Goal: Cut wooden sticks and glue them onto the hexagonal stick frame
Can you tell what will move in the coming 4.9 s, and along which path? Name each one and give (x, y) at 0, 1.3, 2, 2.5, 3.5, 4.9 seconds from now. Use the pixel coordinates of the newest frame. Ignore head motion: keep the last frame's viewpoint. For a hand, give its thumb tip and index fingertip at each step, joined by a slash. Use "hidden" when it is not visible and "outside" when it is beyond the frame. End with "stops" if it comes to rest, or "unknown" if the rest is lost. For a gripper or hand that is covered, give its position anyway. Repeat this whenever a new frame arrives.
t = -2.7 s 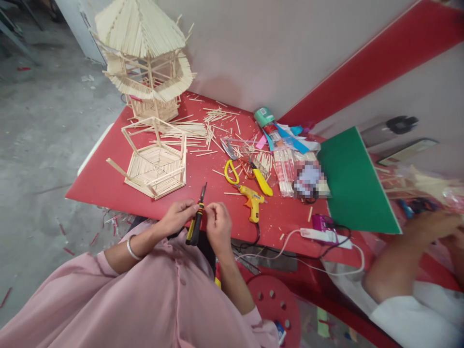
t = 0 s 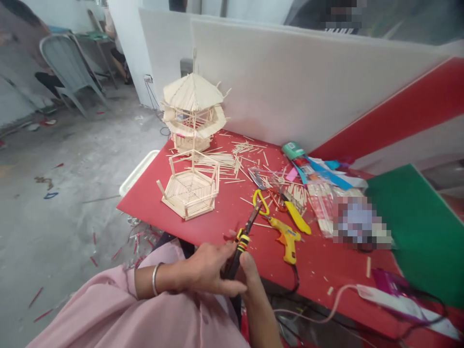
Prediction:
black and yellow snips: (243, 240) (232, 220) stops
left hand: (242, 287)/(236, 262) (183, 214)/(185, 211) (186, 216)/(187, 216) (206, 244)/(212, 261) (173, 212)/(173, 207) (176, 212)/(178, 209)
right hand: (244, 250)/(230, 238) (221, 200)/(226, 191) (189, 268)/(192, 275) (220, 250)/(210, 248) (197, 221)/(201, 212) (204, 218)/(209, 205)

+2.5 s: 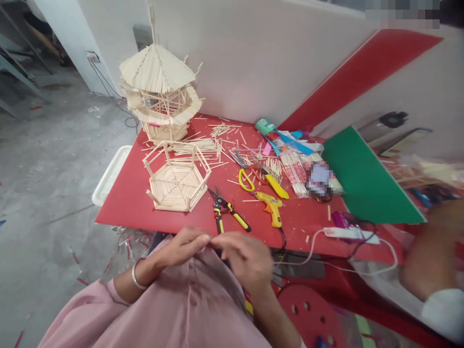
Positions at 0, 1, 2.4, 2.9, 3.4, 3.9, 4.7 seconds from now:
left hand: (209, 236)/(216, 249) (164, 212)/(162, 206) (167, 210)/(168, 207) (169, 211)/(168, 208) (170, 213)/(169, 209) (170, 212)/(170, 210) (153, 216)/(157, 212)
right hand: (224, 238)/(213, 238) (191, 214)/(193, 204) (197, 209)/(199, 195) (207, 220)/(211, 201) (211, 218)/(204, 210) (217, 151)/(215, 150) (230, 160)/(228, 161)

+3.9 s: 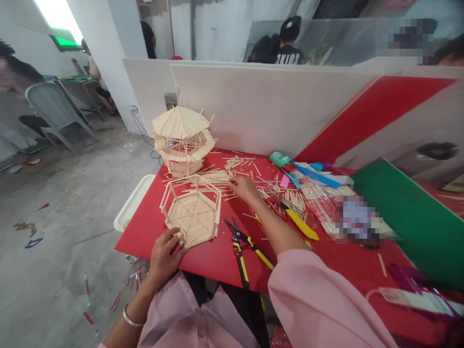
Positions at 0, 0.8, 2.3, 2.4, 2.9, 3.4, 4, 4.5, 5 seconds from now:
thin wooden stick: hidden (240, 192) (194, 245) (193, 244) (192, 239) (192, 237) (192, 259) (154, 267) (194, 239)
left hand: (183, 245)/(184, 243) (166, 248)/(171, 244) (175, 253)/(176, 253) (174, 252)/(176, 251) (174, 246)/(176, 245) (174, 244)/(176, 242) (180, 268)/(181, 269) (177, 265)/(178, 251) (178, 248)/(181, 243)
right hand: (231, 184)/(229, 182) (244, 194)/(242, 195) (209, 238)/(209, 238) (208, 237)/(208, 236) (207, 232)/(207, 232) (208, 232)/(209, 232) (199, 266)/(196, 255) (197, 259)/(197, 262) (208, 236)/(207, 236)

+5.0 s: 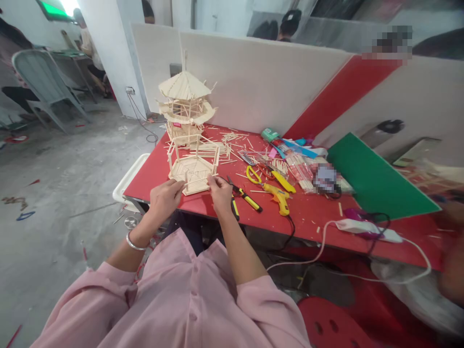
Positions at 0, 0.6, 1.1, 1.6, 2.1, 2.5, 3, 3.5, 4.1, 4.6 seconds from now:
black and yellow snips: (236, 191) (236, 191) (236, 191) (236, 191) (236, 191) (236, 191) (236, 191) (234, 195) (259, 216) (255, 206)
thin wooden stick: (196, 180) (198, 177) (198, 176) (199, 176) (199, 176) (199, 177) (198, 175) (225, 184) (246, 176) (253, 180)
left hand: (183, 186)/(184, 185) (182, 183)/(185, 183) (182, 183)/(185, 182) (181, 182)/(185, 181) (182, 181)/(184, 182) (182, 180)/(184, 180) (180, 180)/(183, 181) (215, 192)/(214, 198) (239, 186)/(236, 190) (239, 190)/(237, 197)
right hand: (209, 174)/(206, 181) (214, 172)/(215, 168) (216, 173)/(214, 169) (217, 172)/(215, 170) (217, 172)/(214, 170) (217, 173)/(214, 170) (218, 174)/(215, 169) (233, 211)/(248, 194) (256, 245)/(251, 234) (254, 228)/(253, 201)

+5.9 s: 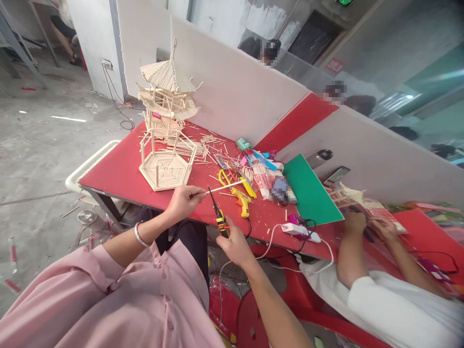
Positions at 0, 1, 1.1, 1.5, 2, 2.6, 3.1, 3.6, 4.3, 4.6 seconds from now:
black and yellow snips: (220, 217) (230, 203) (225, 207) (231, 214) (204, 216) (196, 218) stops
thin wooden stick: (219, 189) (201, 190) (203, 197) (198, 194) (194, 195) (188, 199) (187, 198) (189, 200) stops
left hand: (207, 194)/(207, 198) (205, 179)/(208, 188) (205, 184)/(208, 200) (204, 194)/(204, 197) (195, 197)/(194, 196) (192, 200)/(189, 195) (189, 202)/(190, 197) (190, 205)/(192, 200) stops
right hand: (220, 237)/(216, 225) (239, 215)/(244, 203) (237, 216)/(240, 204) (227, 229)/(227, 213) (197, 235)/(204, 214) (190, 235)/(196, 213) (188, 238)/(193, 214) (188, 239)/(190, 223) stops

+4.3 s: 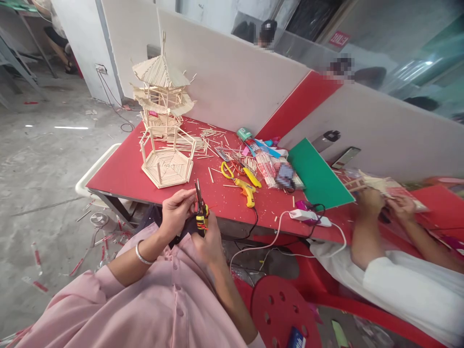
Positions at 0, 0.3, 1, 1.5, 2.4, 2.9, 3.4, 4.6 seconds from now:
black and yellow snips: (201, 213) (200, 213) (199, 214) (197, 216) (197, 217) (204, 209) (211, 200) (212, 200)
thin wooden stick: (194, 193) (195, 194) (195, 193) (194, 194) (195, 196) (203, 187) (211, 174) (210, 177)
left hand: (195, 197)/(197, 191) (195, 198)/(197, 193) (193, 198)/(196, 193) (193, 200)/(196, 193) (193, 202)/(197, 197) (202, 191)/(205, 186) (211, 179)/(214, 175) (208, 181)/(210, 177)
right hand: (197, 232)/(198, 212) (195, 234)/(195, 213) (193, 233)/(195, 212) (192, 238)/(192, 215) (190, 240)/(192, 216) (199, 229)/(201, 209) (206, 217)/(206, 202) (209, 217)/(209, 201)

